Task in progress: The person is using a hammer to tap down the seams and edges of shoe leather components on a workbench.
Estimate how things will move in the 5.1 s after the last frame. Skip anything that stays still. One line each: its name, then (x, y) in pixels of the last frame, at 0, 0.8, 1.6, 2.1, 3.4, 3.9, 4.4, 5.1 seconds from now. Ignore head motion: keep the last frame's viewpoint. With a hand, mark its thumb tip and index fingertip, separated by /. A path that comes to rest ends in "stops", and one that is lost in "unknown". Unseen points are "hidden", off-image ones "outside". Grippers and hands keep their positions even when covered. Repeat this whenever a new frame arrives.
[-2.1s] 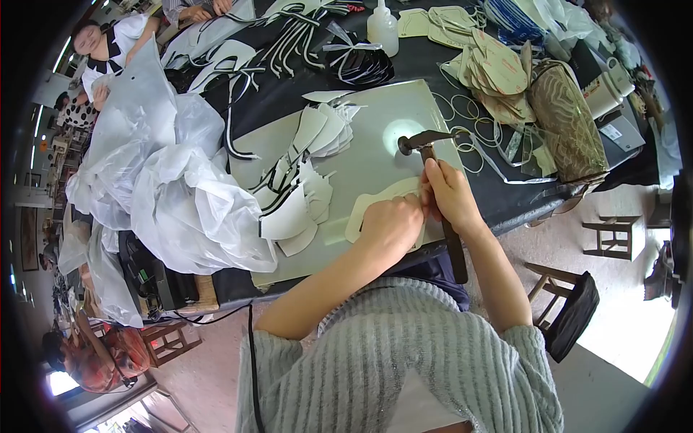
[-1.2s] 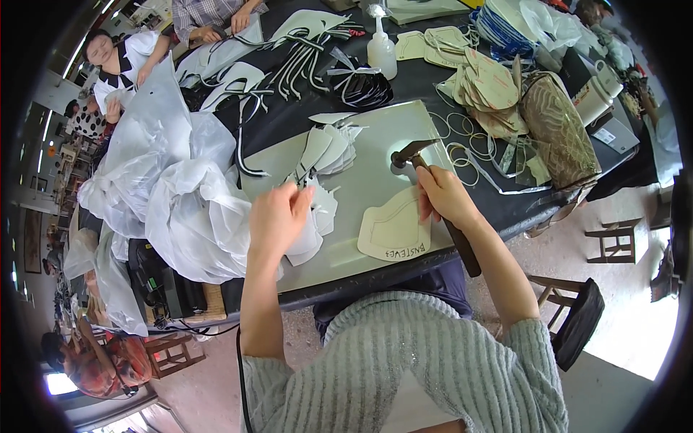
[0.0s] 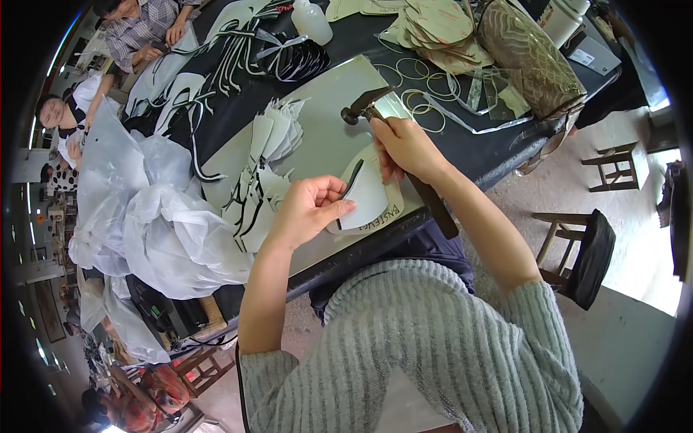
wooden-handled hammer: (394, 144) (394, 144) (388, 171) (389, 169) (431, 163) (425, 150) (430, 156) (431, 161)
cream lettered cardboard template: (369, 196) (370, 200) (371, 205) (371, 204) (382, 202) stops
white leather piece with black trim: (363, 198) (367, 199) (367, 202) (368, 202) (379, 200) stops
left hand: (353, 200)/(350, 191) (358, 205)/(345, 186) (354, 203)/(338, 190) (345, 213)/(327, 199) (370, 189)/(369, 173) (373, 196)/(371, 177) (371, 193)/(371, 177) (365, 196)/(361, 179)
right hand: (373, 122)/(382, 149) (371, 122)/(382, 151) (368, 161)/(380, 177) (372, 161)/(383, 174) (414, 174)/(436, 164) (407, 163)/(428, 150) (414, 168)/(432, 156) (414, 173)/(433, 161)

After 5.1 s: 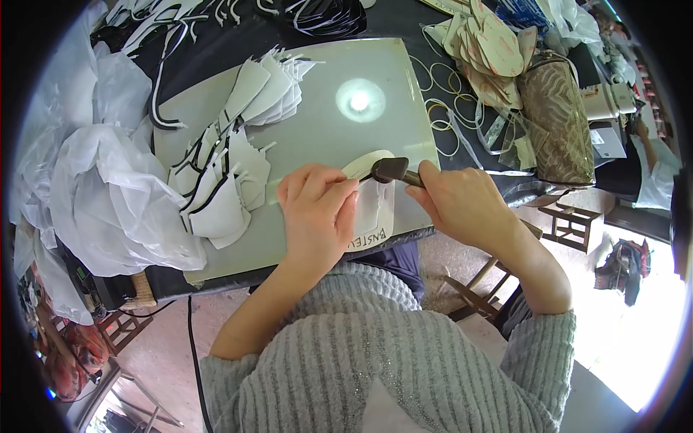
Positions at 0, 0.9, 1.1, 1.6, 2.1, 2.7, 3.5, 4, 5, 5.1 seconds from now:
wooden-handled hammer: (434, 186) (436, 180) (435, 177) (431, 183) (431, 184) (432, 185) (429, 198) (431, 193) (428, 202) (428, 201)
left hand: (349, 199)/(354, 181) (356, 185)/(367, 179) (354, 192)/(363, 181) (347, 201)/(354, 182) (346, 203)/(354, 182) (347, 210)/(357, 187) (347, 207)/(357, 187) (345, 214)/(355, 192) stops
right hand: (412, 192)/(436, 186) (414, 186)/(438, 180) (414, 184)/(437, 176) (410, 190)/(432, 181) (410, 190)/(433, 181) (410, 191)/(434, 182) (404, 199)/(428, 195) stops

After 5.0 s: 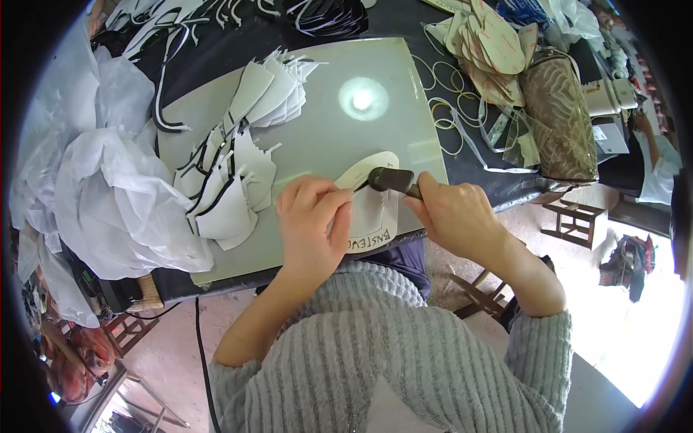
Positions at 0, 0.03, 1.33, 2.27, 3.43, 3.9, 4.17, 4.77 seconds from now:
wooden-handled hammer: (433, 199) (433, 198) (421, 203) (424, 210) (399, 222) (391, 219) (395, 218) (418, 208)
white leather piece with black trim: (365, 211) (365, 210) (367, 214) (363, 216) (360, 215) (356, 216) (352, 220) (358, 219)
left hand: (346, 210)/(351, 189) (346, 210)/(351, 190) (345, 226)/(352, 208) (338, 231)/(341, 211) (324, 231)/(329, 218) (318, 232)/(319, 227) (317, 222)/(318, 214) (323, 205)/(320, 192)
right hand: (407, 199)/(434, 196) (408, 199)/(434, 196) (398, 210)/(424, 201) (391, 216)/(416, 205) (377, 230)/(405, 219) (368, 234)/(398, 226) (370, 223)/(397, 216) (392, 211)/(412, 201)

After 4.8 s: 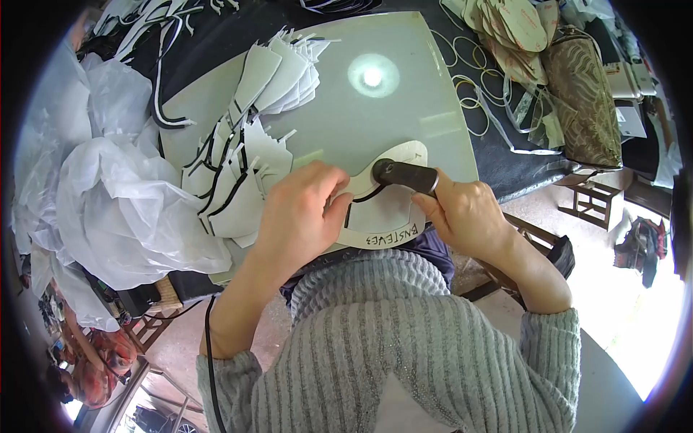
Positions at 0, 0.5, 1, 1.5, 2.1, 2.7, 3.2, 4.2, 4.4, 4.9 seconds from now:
wooden-handled hammer: (443, 195) (474, 181) (479, 179) (435, 168) (444, 153) (427, 132) (427, 129) (433, 155) stops
cream lettered cardboard template: (384, 202) (378, 204) (363, 181) stops
white leather piece with black trim: (382, 209) (378, 209) (382, 209) (392, 207) (386, 202) (226, 211) (238, 213) stops
white leather piece with black trim: (256, 75) (256, 75) (256, 75) (256, 75) (256, 75) (256, 75) (241, 78) (352, 136) (358, 171) (359, 177)
left hand: (343, 195)/(339, 182) (343, 197)/(335, 184) (342, 176)/(334, 174) (414, 199)/(374, 196) (415, 193)/(392, 194) (257, 167)/(240, 182) (252, 73)/(249, 83) (348, 143)/(339, 146) (356, 188)/(340, 179) (359, 194)/(349, 168)
right hand: (417, 198)/(436, 188) (439, 181)/(460, 178) (471, 161)/(465, 183) (429, 144)/(419, 173) (441, 130)/(427, 154) (419, 103)/(409, 130) (419, 99)/(409, 127) (402, 155)/(414, 154) (405, 148)/(412, 150) (405, 147)/(411, 149)

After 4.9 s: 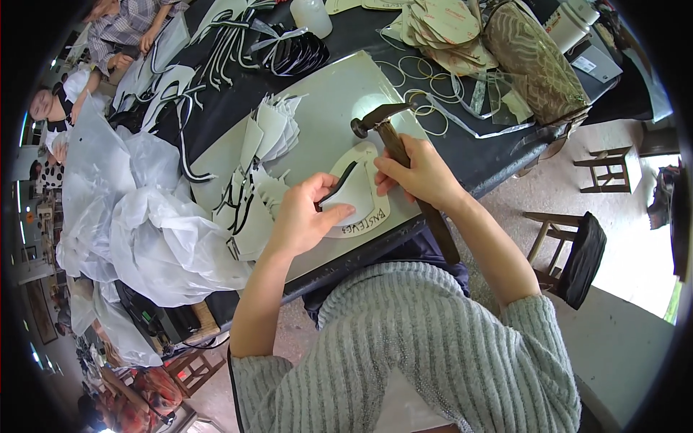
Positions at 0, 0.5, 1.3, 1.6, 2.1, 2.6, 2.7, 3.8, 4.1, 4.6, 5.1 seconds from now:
wooden-handled hammer: (402, 161) (402, 160) (387, 161) (391, 159) (388, 161) (388, 159) (388, 159) (405, 151) (397, 149) (433, 191) (431, 191)
cream lettered cardboard template: (353, 197) (353, 197) (353, 197) (353, 197) (353, 197) (358, 201) (359, 202) (339, 195) (350, 200) (367, 215) (370, 213)
white leather piece with black trim: (350, 196) (351, 196) (353, 196) (352, 196) (354, 200) (360, 200) (362, 200) (338, 197) (351, 201) (370, 213) (376, 211)
left hand: (351, 209)/(341, 190) (355, 207)/(341, 188) (349, 208)/(333, 185) (329, 204)/(319, 191) (334, 218)/(326, 202) (384, 234)/(358, 190) (384, 235)/(362, 194) (355, 228)/(331, 201) (373, 238)/(341, 198) (365, 202)/(359, 185) (368, 195)/(366, 187)
right hand: (378, 162)/(386, 163) (379, 162)/(387, 163) (365, 177)/(385, 160) (366, 174)/(388, 161) (366, 177)/(388, 161) (369, 175)/(387, 161) (371, 173)/(389, 162) (383, 158)/(399, 155) (374, 154)/(391, 153) (414, 197)/(435, 189) (412, 195)/(433, 189)

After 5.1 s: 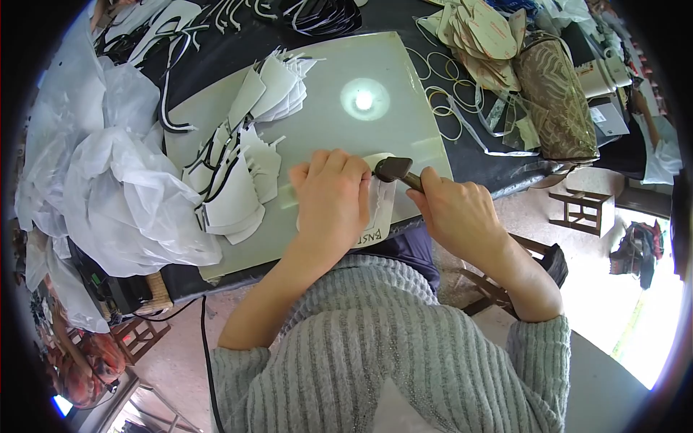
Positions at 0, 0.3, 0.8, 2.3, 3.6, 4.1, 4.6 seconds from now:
left hand: (363, 183)/(364, 175) (358, 196)/(368, 183) (360, 196)/(369, 183) (363, 209)/(363, 187) (356, 216)/(358, 195) (357, 217)/(359, 196) (348, 218)/(353, 203)
right hand: (411, 194)/(434, 193) (412, 194)/(434, 191) (413, 194)/(437, 189) (408, 196)/(432, 194) (399, 202)/(426, 201) (400, 205)/(426, 202) (406, 201)/(430, 198)

